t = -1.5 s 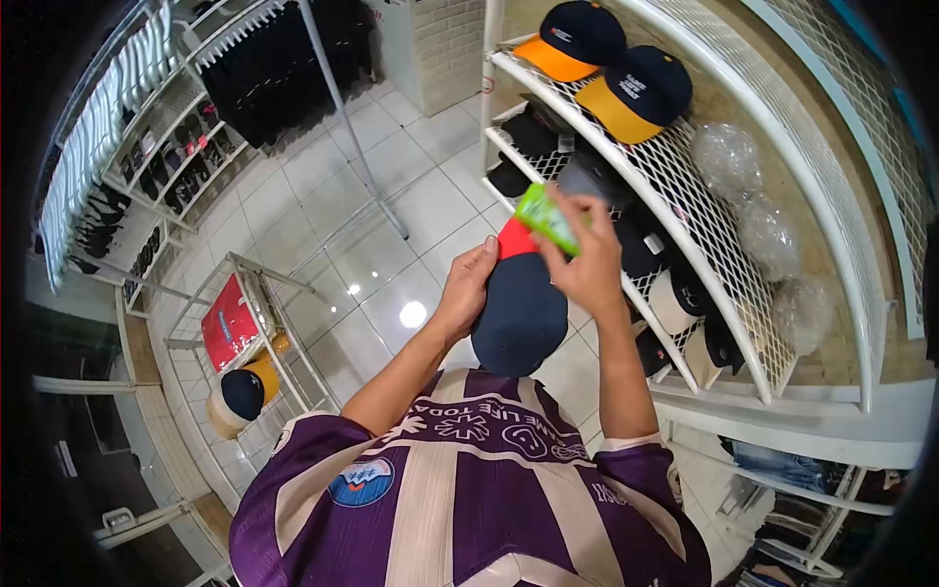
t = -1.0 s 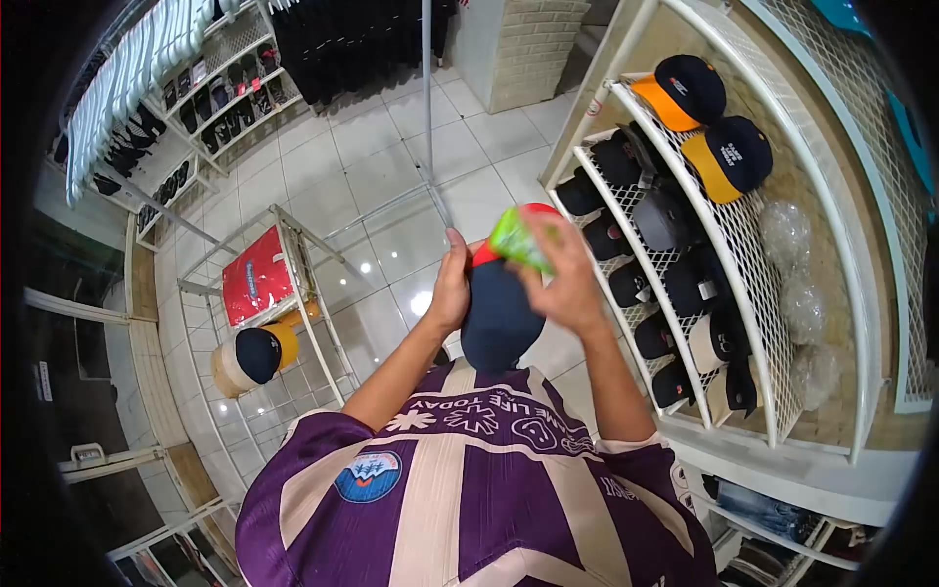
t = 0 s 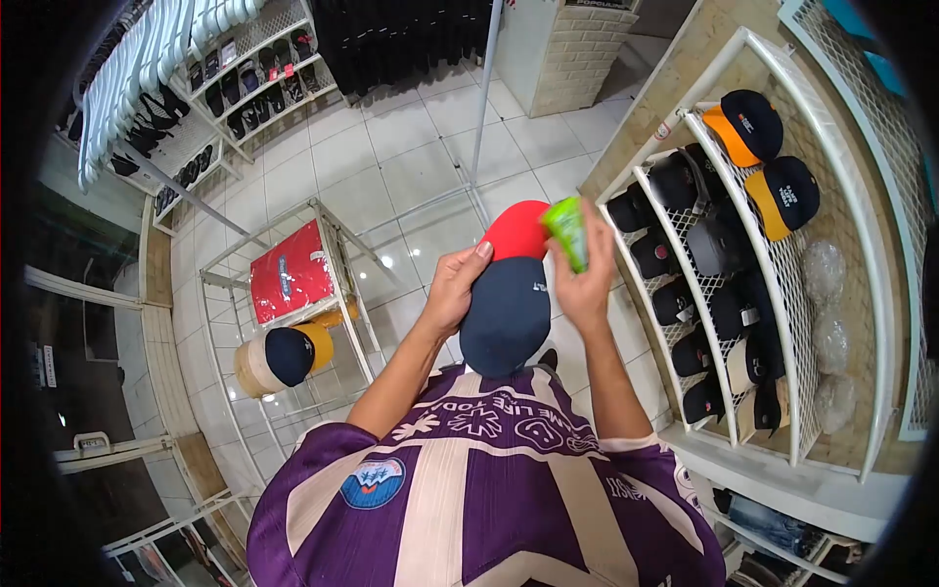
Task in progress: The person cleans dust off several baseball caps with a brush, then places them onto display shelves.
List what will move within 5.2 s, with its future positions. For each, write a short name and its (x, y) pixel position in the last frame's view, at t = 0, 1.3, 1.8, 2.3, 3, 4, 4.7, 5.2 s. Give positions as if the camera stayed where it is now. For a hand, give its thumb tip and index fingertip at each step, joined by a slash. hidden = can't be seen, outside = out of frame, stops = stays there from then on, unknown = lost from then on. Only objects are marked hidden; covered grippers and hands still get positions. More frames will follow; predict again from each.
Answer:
navy cap with red brim: (508, 291) (492, 307) (491, 306) (499, 301) (486, 300) (519, 342) (552, 311) (521, 328)
green cleaning brush: (566, 232) (554, 242) (533, 262) (550, 243) (532, 261) (502, 277) (459, 321) (546, 248)
left hand: (485, 242)/(511, 253) (462, 258)/(491, 274) (454, 258)/(488, 268) (459, 256)/(488, 264) (447, 247)/(483, 252) (480, 324)/(490, 300) (477, 333)/(489, 306) (492, 342)/(503, 319)
right hand: (552, 245)/(580, 202) (536, 251)/(567, 215) (519, 275)/(542, 231) (530, 256)/(559, 220) (514, 278)/(539, 231) (493, 311)/(479, 242) (477, 340)/(439, 296) (539, 272)/(538, 217)

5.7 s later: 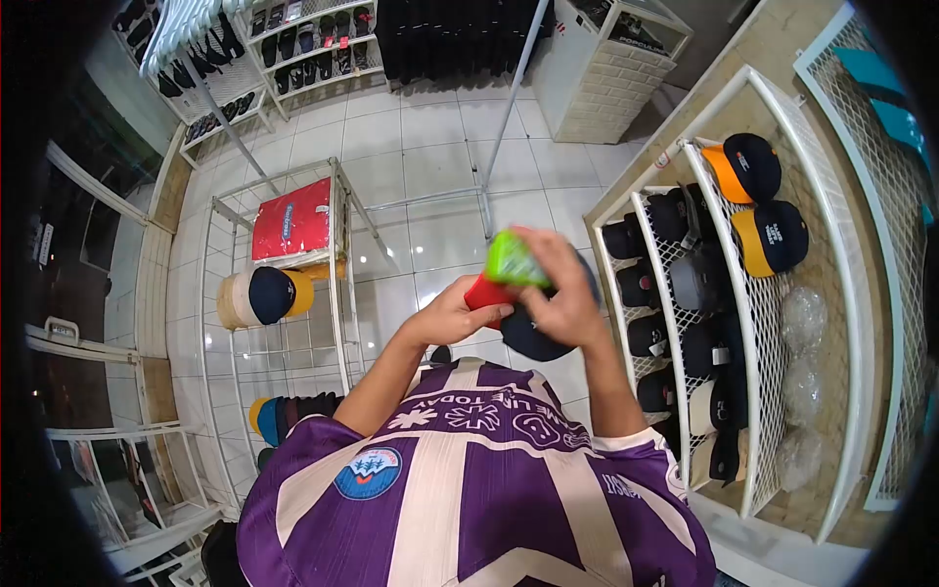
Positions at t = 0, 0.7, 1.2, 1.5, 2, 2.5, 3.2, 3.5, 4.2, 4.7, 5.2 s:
navy cap with red brim: (531, 305) (596, 388) (602, 390) (603, 392) (591, 389) (596, 377) (599, 393) (595, 390) (591, 361) (583, 345) (604, 372)
green cleaning brush: (516, 263) (601, 357) (629, 337) (623, 351) (617, 315) (637, 318) (610, 352) (619, 341) (647, 308) (641, 332) (641, 335)
left hand: (509, 312)/(517, 298) (579, 395)/(582, 381) (580, 409)/(583, 390) (580, 402)/(582, 380) (567, 398)/(567, 377) (577, 359)/(581, 333) (555, 325)/(598, 314) (551, 326)/(592, 315) (555, 317)/(562, 297) (522, 322)/(539, 292) (573, 389)/(582, 360)
right hand: (522, 286)/(514, 227) (601, 376)/(600, 333) (620, 357)/(630, 311) (611, 375)/(619, 321) (610, 332)/(618, 289) (635, 319)/(634, 282) (610, 370)/(607, 335) (614, 355)/(619, 316) (639, 317)/(653, 285) (659, 322)/(630, 305) (634, 359)/(623, 314)

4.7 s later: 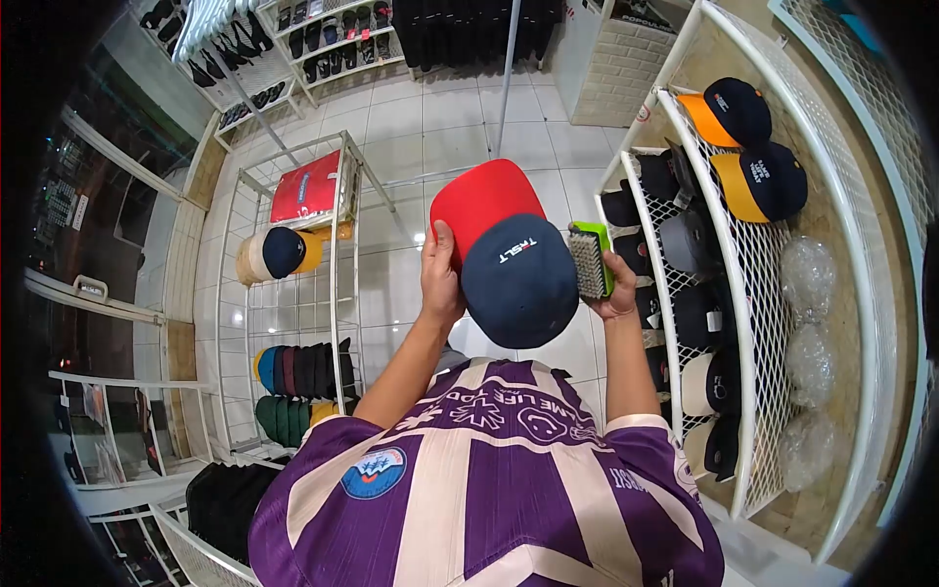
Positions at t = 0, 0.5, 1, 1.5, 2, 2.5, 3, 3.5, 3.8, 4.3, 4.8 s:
navy cap with red brim: (508, 257) (534, 289) (524, 285) (525, 284) (517, 289) (513, 275) (504, 245) (513, 253) (506, 231) (508, 226) (495, 215)
green cleaning brush: (590, 260) (565, 243) (560, 248) (581, 224) (540, 255) (539, 231) (508, 293) (539, 221) (524, 258) (505, 254) (562, 257)
left hand: (433, 221)/(464, 204) (491, 298)/(513, 277) (481, 290)/(494, 277) (476, 297)/(494, 286) (468, 286)/(485, 274) (467, 244)/(508, 244) (452, 222)/(495, 221) (464, 220)/(505, 221) (448, 209)/(490, 205) (438, 198)/(485, 194) (417, 220)/(451, 202)
right hand: (608, 248)/(577, 231) (556, 268)/(546, 222) (550, 272)/(558, 214) (570, 239)/(585, 198) (534, 279)/(539, 227) (531, 252)/(536, 198) (515, 312)/(492, 271) (540, 244)/(537, 191) (533, 279)/(518, 231) (522, 268)/(499, 233) (577, 247)/(555, 227)

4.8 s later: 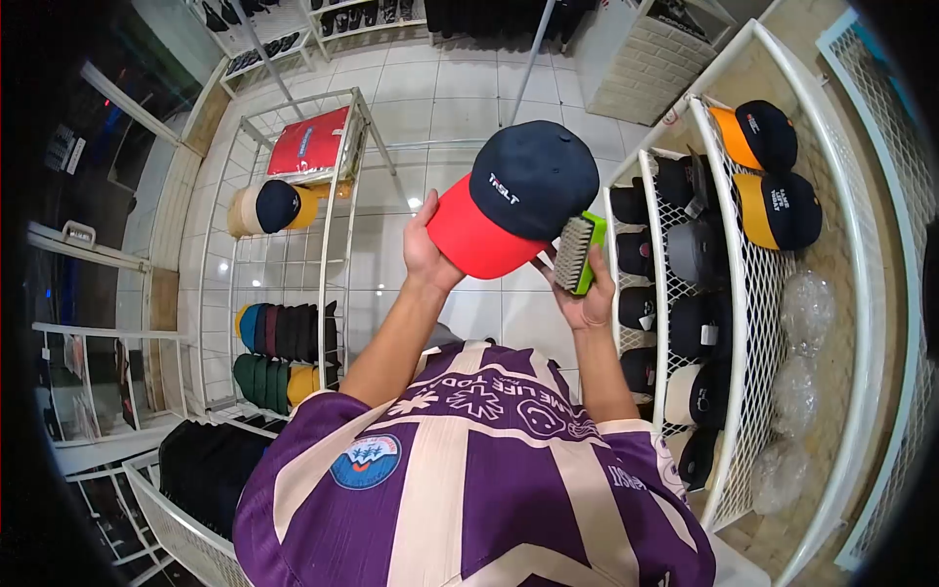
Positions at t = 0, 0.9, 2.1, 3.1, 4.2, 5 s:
navy cap with red brim: (515, 198) (433, 202) (386, 163) (407, 156) (394, 144) (378, 137)
green cleaning brush: (578, 252) (487, 161) (477, 166) (459, 136) (359, 183) (432, 171)
left hand: (431, 191)/(470, 178) (416, 157)/(441, 153) (367, 121)/(390, 123) (375, 160)/(393, 150) (370, 131)/(385, 144) (350, 121)/(369, 124)
right hand: (595, 245)/(575, 220) (473, 175)/(509, 131) (465, 160)/(488, 145) (449, 133)/(455, 117) (367, 207)/(349, 164) (422, 189)/(430, 151)

